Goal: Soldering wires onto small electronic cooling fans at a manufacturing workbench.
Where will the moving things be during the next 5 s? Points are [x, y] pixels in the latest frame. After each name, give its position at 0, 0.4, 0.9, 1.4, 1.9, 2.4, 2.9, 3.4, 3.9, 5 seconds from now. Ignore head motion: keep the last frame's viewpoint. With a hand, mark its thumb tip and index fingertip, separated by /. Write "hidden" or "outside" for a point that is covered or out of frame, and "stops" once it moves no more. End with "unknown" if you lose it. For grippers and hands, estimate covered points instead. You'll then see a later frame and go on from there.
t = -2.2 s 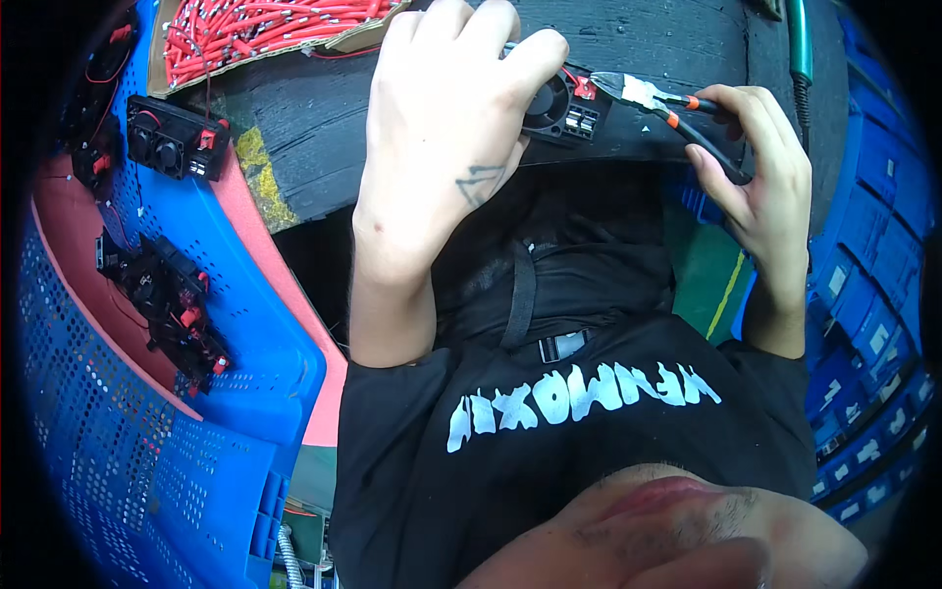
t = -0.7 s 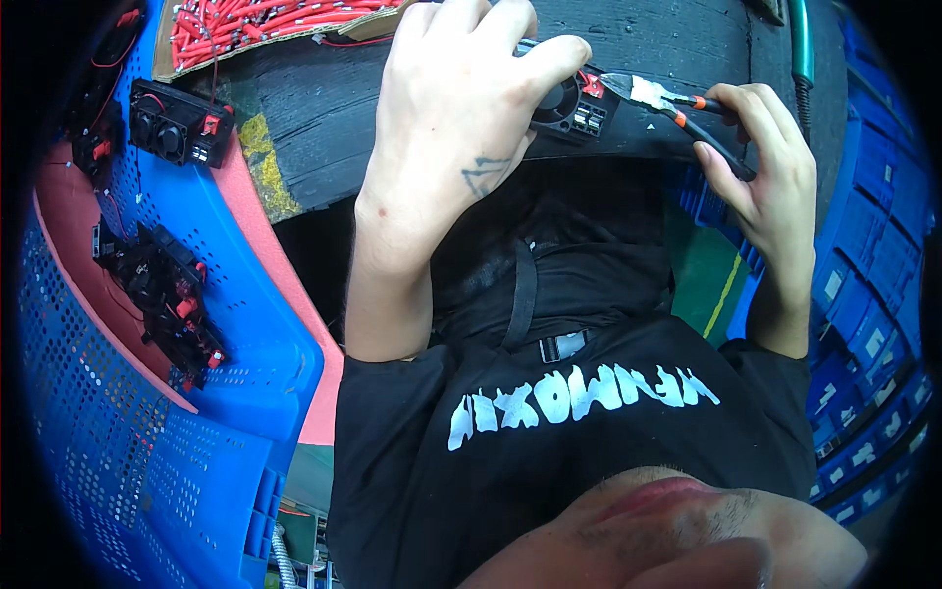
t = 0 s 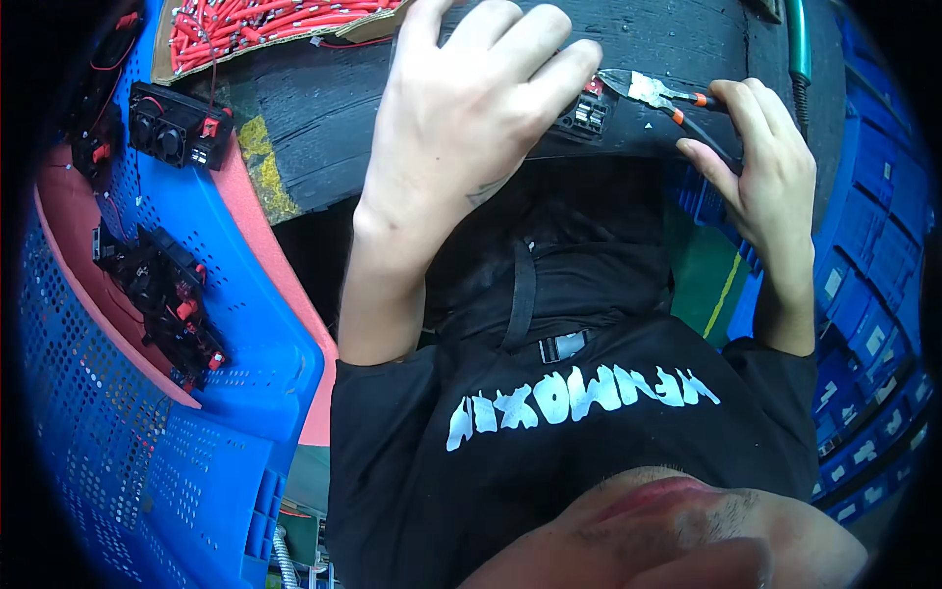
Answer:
black dual-fan module: [577, 118] [571, 119] [564, 97] [553, 83] [630, 1] outside outside stops
black and orange cutting pliers: [667, 102] [662, 107] [675, 101] [680, 102] outside outside [701, 53] stops
green-handled soldering iron: [798, 38] [798, 38] [798, 38] [798, 38] [798, 38] [798, 38] [798, 38] [807, 48] [855, 94] [859, 113]
left hand: [561, 79]/[591, 33] [559, 67]/[598, 49] [542, 98]/[583, 40] [561, 122]/[580, 30] outside outside outside outside outside outside
right hand: [694, 135]/[716, 87] [676, 133]/[713, 92] [696, 133]/[732, 93] [681, 174]/[723, 109] [625, 27]/outside [621, 34]/[642, 18] [781, 199]/[800, 165] [763, 38]/[784, 16] [888, 217]/[868, 132] [895, 205]/[875, 143]

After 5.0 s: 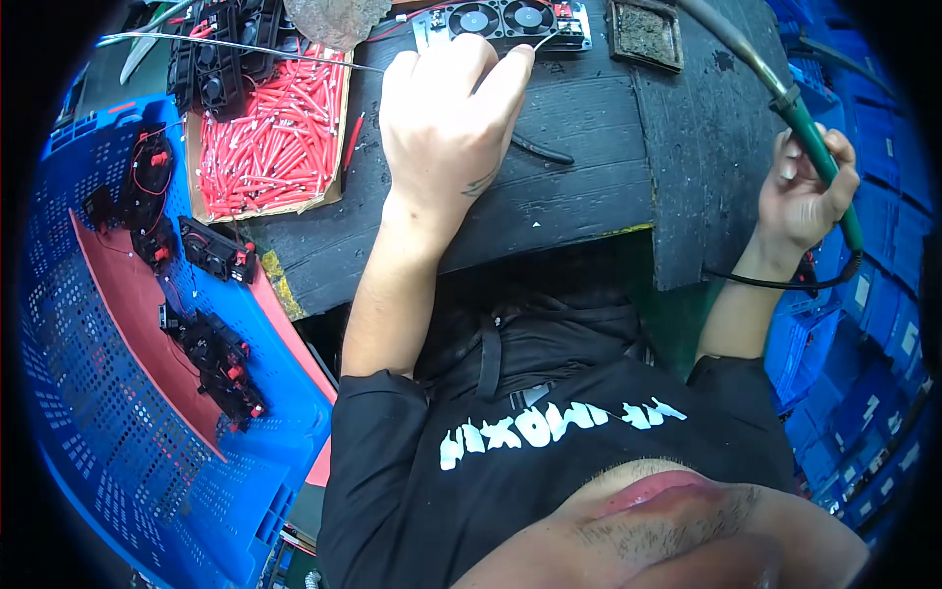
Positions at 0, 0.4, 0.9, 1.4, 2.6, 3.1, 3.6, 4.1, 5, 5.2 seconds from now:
green-handled soldering iron: [787, 103] [762, 90] [757, 101] [757, 107] [752, 123] [768, 131] [760, 128] [767, 128] [777, 128] [776, 126]
long silver solder wire: [312, 59] [323, 66] [335, 65] [330, 67] [337, 62] [338, 62] [354, 43] [360, 41] [173, 247] [174, 205]
left hand: [513, 76]/[525, 55] [509, 83]/[522, 56] [506, 91]/[524, 57] [505, 85]/[523, 55] [520, 87]/[528, 55] [525, 87]/[534, 52] [527, 71]/[547, 50] [531, 70]/[551, 47] [284, 231]/[261, 215] [315, 137]/[300, 128]
right hand: [860, 194]/[821, 129] [824, 123]/[788, 88] [830, 136]/[791, 105] [833, 146]/[790, 107] [834, 174]/[789, 127] [845, 190]/[805, 137] [837, 183]/[795, 136] unknown

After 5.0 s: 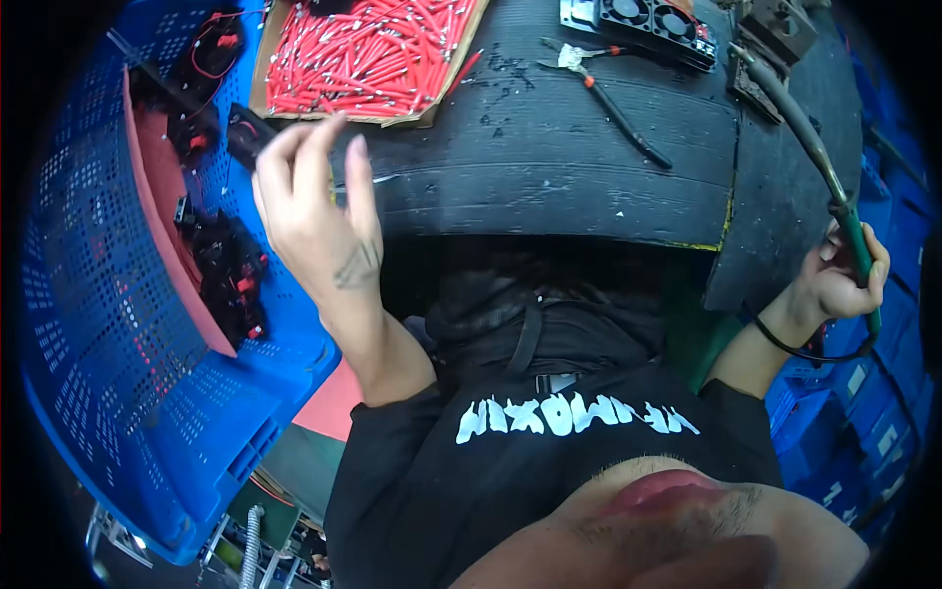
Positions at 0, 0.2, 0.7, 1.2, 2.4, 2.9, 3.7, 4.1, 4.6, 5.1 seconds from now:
green-handled soldering iron: [840, 205] [840, 202] [831, 201] [819, 192] [812, 193] [820, 203] [819, 156] [817, 158] [824, 170] [808, 161]
long silver solder wire: [224, 125] [256, 56] stops
short red wire: hidden hidden [604, 5] [694, 41] hidden hidden hidden hidden [697, 37] [697, 33]
left hand: [358, 142]/[338, 117] [420, 58]/[408, 43] [604, 18]/outside [686, 26]/[684, 14] [706, 32]/[709, 17] [704, 35]/[707, 21] [695, 28]/[701, 17] [702, 9]/[697, 3] [693, 19]/outside [688, 22]/[697, 3]
right hand: [877, 273]/[863, 219] [878, 270]/[862, 214] [876, 277]/[859, 221] [868, 263]/[846, 209] [862, 265]/[840, 209] [866, 275]/[846, 219] [853, 195]/[837, 167] [849, 193]/[834, 165] [851, 194]/[837, 167] [843, 208]/[828, 170]

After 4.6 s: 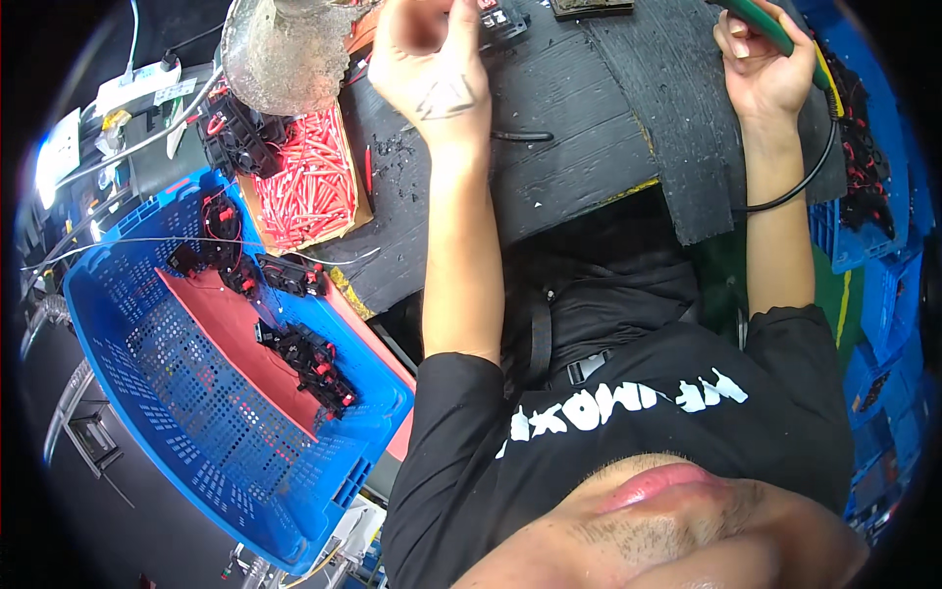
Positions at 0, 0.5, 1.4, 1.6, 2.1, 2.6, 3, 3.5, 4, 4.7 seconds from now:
green-handled soldering iron: [740, 7] [722, 10] [803, 156] [792, 153] [794, 175] [784, 173] [786, 163] [836, 148] outside [763, 41]
short red wire: [484, 4] [475, 4] [457, 5] [458, 11] [462, 6] [454, 18] [455, 9] [475, 6] hidden hidden
left hand: outside [449, 11]/outside [444, 1]/[428, 1] [438, 8]/[426, 14] [439, 7]/[429, 14] [429, 9]/[418, 16] [435, 10]/[422, 18] [462, 2]/outside [465, 8]/[457, 1] [475, 28]/[464, 26]
right hand: [785, 11]/outside [793, 34]/[745, 3] [852, 216]/[826, 169] [844, 211]/[820, 168] [842, 232]/[820, 191] [833, 232]/[808, 188] [836, 222]/[809, 179] [888, 223]/[860, 163] unknown

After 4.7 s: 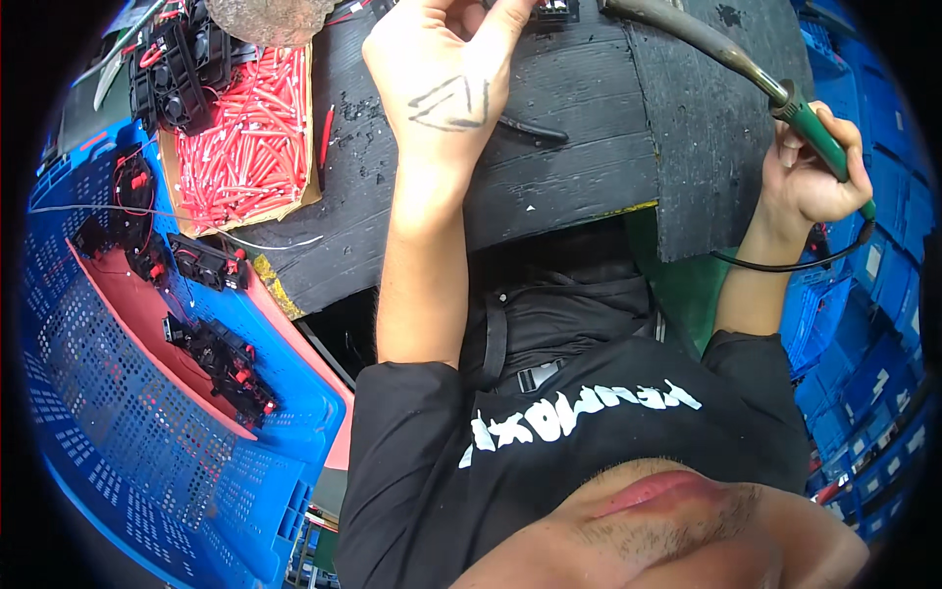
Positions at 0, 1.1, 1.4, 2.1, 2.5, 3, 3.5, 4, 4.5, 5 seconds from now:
green-handled soldering iron: [786, 103] [760, 114] [757, 118] [760, 118] [761, 119] [759, 120] [755, 118] [756, 123] [797, 101] [771, 67]
right hand: [857, 161]/[824, 111] [843, 186]/[798, 127] [839, 187]/[795, 130] [844, 195]/[799, 134] [844, 197]/[800, 132] [842, 197]/[796, 134] [839, 196]/[795, 132] [838, 201]/[793, 137] [859, 171]/[824, 113] [815, 109]/[792, 73]

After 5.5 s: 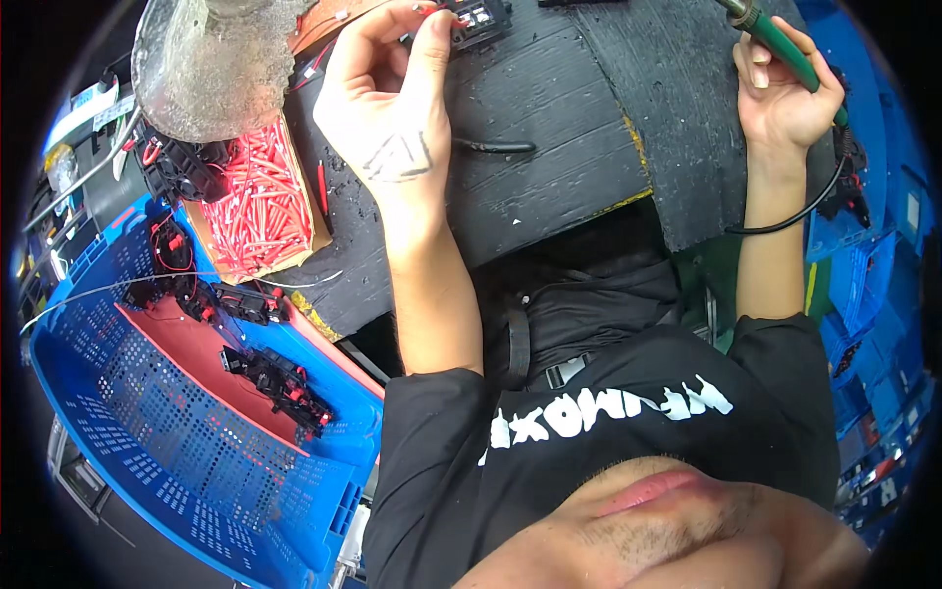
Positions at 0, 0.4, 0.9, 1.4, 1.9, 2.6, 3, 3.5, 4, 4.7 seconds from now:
black dual-fan module: [471, 25] [471, 25] [471, 25] [471, 25] [441, 49] [444, 50] [448, 47] [431, 31] [396, 36] [405, 49]
short red wire: [446, 19] [439, 20] [456, 13] [467, 10] [478, 8] [466, 28] [467, 26] [483, 18] [436, 4] outside
left hand: [436, 14]/[412, 6] [435, 13]/outside [443, 4]/outside [458, 3]/outside [475, 2]/[459, 2] [483, 11]/[465, 20] [478, 9]/[465, 12] [422, 58]/[395, 2] [400, 64]/[365, 16] [374, 270]/[364, 253]

